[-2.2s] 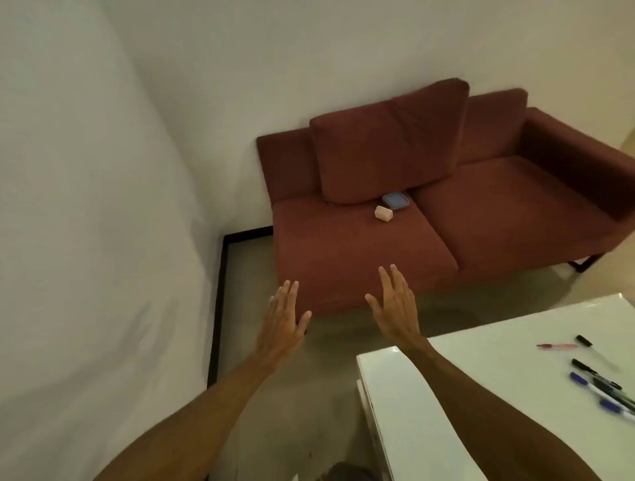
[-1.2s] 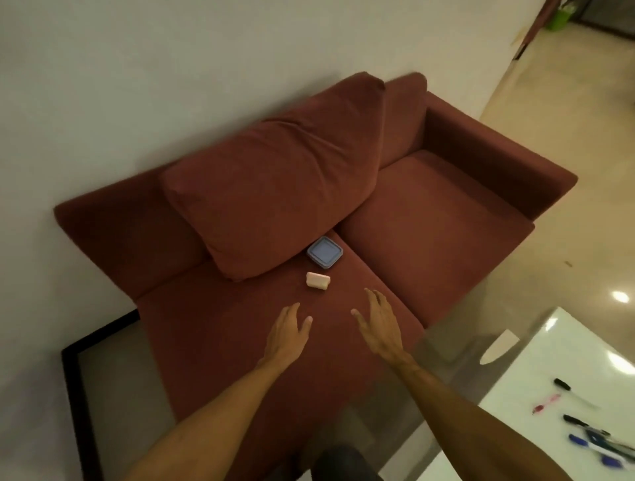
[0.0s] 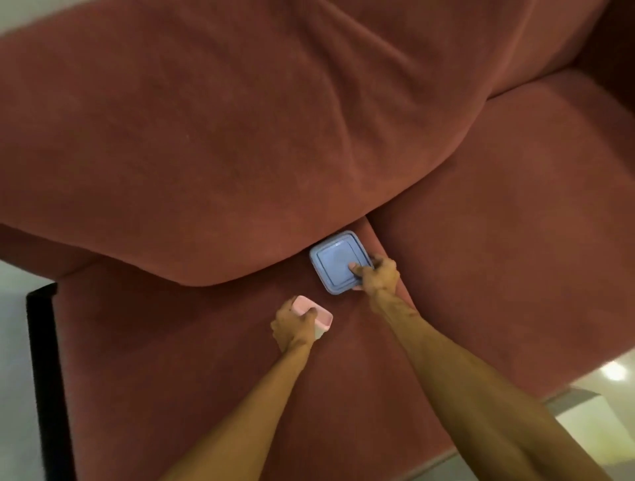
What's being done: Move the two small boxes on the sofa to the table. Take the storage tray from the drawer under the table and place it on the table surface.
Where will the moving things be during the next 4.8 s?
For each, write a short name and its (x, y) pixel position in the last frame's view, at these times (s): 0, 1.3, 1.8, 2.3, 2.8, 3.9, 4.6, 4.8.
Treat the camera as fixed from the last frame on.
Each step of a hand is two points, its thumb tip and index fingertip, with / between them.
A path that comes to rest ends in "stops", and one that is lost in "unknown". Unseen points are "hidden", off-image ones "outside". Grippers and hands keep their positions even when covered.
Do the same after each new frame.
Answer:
small pink box: (313, 315) outside outside outside outside stops
square box with blue lid: (341, 262) outside outside outside outside stops
left hand: (313, 308)/(299, 296) outside outside outside outside unknown
right hand: (350, 267)/(363, 259) outside outside outside outside unknown

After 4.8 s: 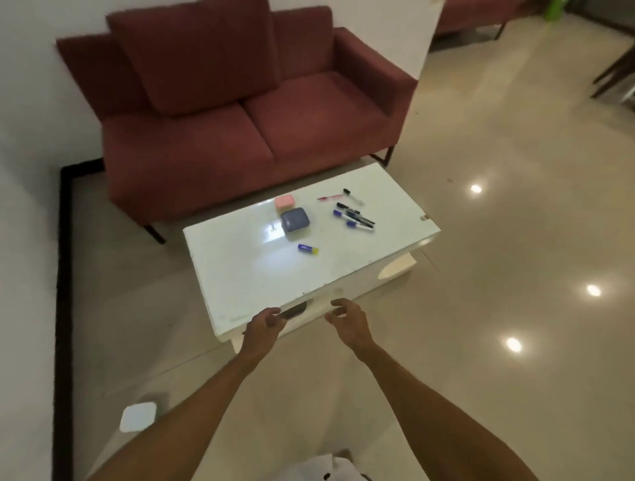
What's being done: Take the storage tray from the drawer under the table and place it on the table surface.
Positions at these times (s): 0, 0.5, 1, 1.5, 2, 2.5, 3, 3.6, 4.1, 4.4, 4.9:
gray storage tray with pen holder: (294, 310) (294, 310) (294, 310) (294, 310) (275, 320) (278, 326) (281, 348) (293, 377) (283, 325) (270, 293) (260, 270)
left hand: (285, 321)/(283, 314) (289, 353)/(283, 347) (285, 349)/(279, 345) (258, 336)/(255, 335) (248, 333)/(242, 333) (246, 346)/(244, 338) (251, 382)/(248, 373) (260, 421)/(254, 410) (248, 366)/(246, 356) (235, 325)/(232, 319) (228, 303)/(217, 297)
right hand: (327, 316)/(332, 306) (326, 328)/(326, 320) (311, 330)/(310, 325) (302, 318)/(305, 312) (300, 306)/(302, 307) (304, 312)/(304, 307) (317, 339)/(312, 334) (335, 358)/(328, 348) (325, 310)/(322, 302) (308, 282)/(308, 277) (298, 265)/(302, 260)

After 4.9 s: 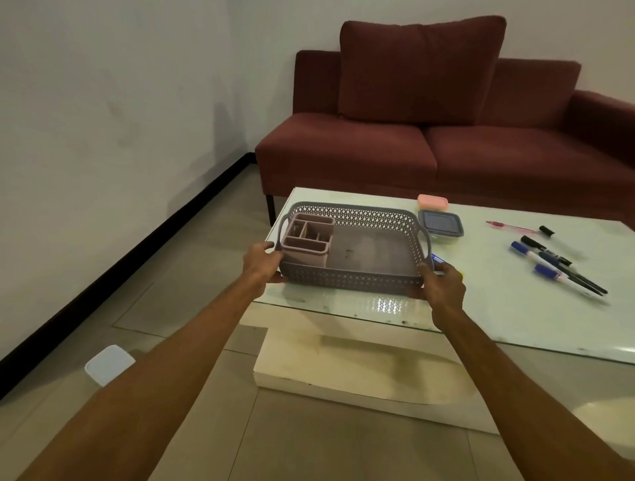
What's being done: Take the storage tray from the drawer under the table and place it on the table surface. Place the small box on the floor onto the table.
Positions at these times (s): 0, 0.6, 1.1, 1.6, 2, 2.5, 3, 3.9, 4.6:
teal box with white lid: (109, 365) (109, 365) (109, 365) (109, 365) (109, 365) (108, 311) (189, 199) (417, 210) (486, 226)
left hand: (282, 256)/(273, 244) (198, 281)/(199, 266) (116, 332)/(113, 321) (88, 365)/(79, 365) (101, 377)/(94, 377) (95, 325)/(83, 318) (172, 205)/(165, 196) (402, 213)/(400, 209) (468, 231)/(469, 225)
right hand: (422, 266)/(432, 267) (298, 286)/(304, 271) (171, 322)/(173, 310) (117, 351)/(128, 335) (111, 366)/(121, 353) (115, 312)/(123, 299) (200, 201)/(206, 190) (436, 210)/(443, 210) (506, 232)/(512, 231)

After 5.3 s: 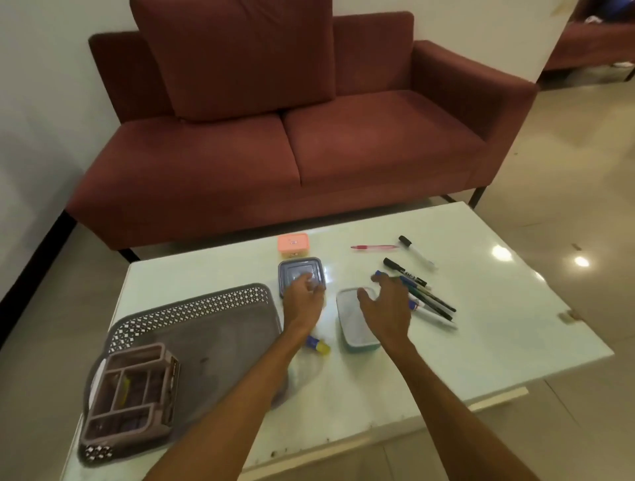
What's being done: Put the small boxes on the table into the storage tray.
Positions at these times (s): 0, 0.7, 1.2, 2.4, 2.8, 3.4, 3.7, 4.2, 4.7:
square box with blue lid: (301, 274) (294, 262) (233, 308) (237, 322) stops
teal box with white lid: (357, 318) (357, 318) (357, 318) (358, 317) (349, 308) (227, 362) (231, 380) stops
left hand: (317, 285)/(319, 281) (276, 262)/(274, 253) (201, 312)/(203, 300) (344, 319)/(326, 298) (346, 326)/(326, 311) (203, 374)/(192, 378) (208, 391)/(203, 405) (215, 390)/(199, 399) (232, 309)/(225, 293)
right hand: (362, 290)/(373, 279) (310, 265)/(315, 252) (252, 301)/(255, 290) (363, 317)/(391, 306) (367, 312)/(372, 303) (256, 342)/(251, 333) (257, 357)/(253, 343) (256, 359)/(256, 343) (262, 300)/(267, 284)

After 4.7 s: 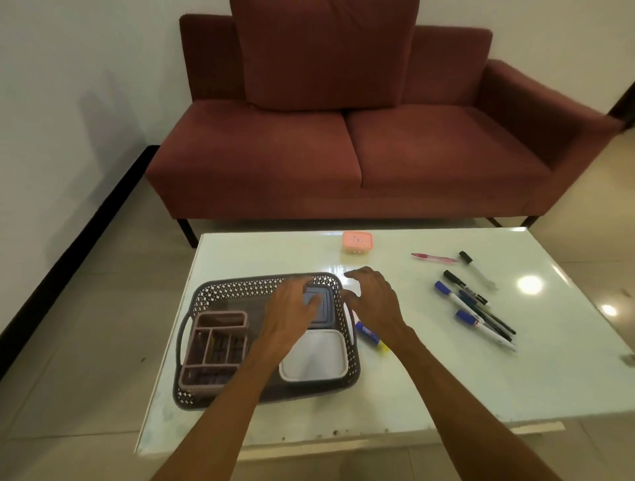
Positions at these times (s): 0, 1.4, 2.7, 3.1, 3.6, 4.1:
small pink box: (357, 241) (280, 260) (219, 306) stops
left hand: (321, 293)/(312, 277) (247, 250)/(242, 238) (194, 287)/(195, 277) (195, 285)/(195, 275) (261, 272)/(262, 263) (423, 288)/(428, 282)
right hand: (344, 289)/(346, 275) (268, 279)/(278, 245) (233, 309)/(232, 311) (231, 297)/(235, 303) (287, 269)/(288, 264) (451, 289)/(450, 282)

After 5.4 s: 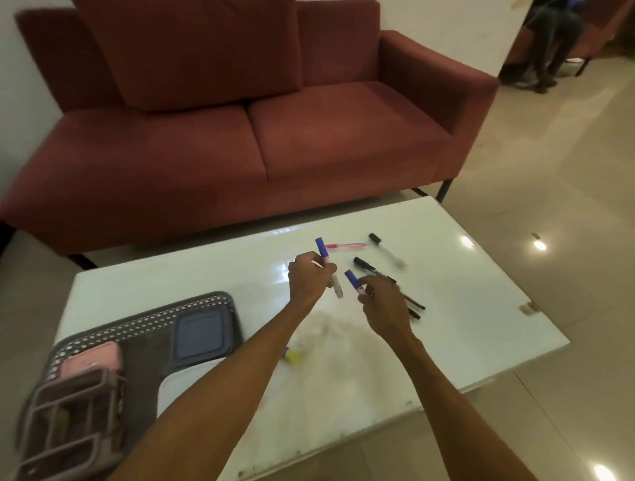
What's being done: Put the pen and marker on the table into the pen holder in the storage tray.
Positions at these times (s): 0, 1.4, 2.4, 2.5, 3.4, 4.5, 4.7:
white marker with blue cap: (328, 267) (8, 376) (30, 393) (30, 393) (30, 393) (30, 393) hidden
white marker with blue cap: (358, 287) (86, 360) (84, 368) stops
black marker with printed label: (373, 269) (373, 269) (373, 269) (373, 269) (377, 271) (140, 358) (20, 421)
white marker with black cap: (387, 250) (387, 250) (387, 250) (387, 250) (387, 250) (202, 305) (112, 354)
left hand: (333, 263)/(327, 266) (26, 379)/(16, 375) (252, 290)/(241, 277) (299, 290)/(289, 278) (378, 261)/(363, 265) (149, 351)/(137, 339) (31, 409)/(15, 394)
right hand: (363, 294)/(359, 283) (76, 377)/(81, 352) (252, 296)/(256, 282) (302, 289)/(306, 277) (391, 255)/(398, 247) (196, 324)/(202, 306) (103, 380)/(108, 355)

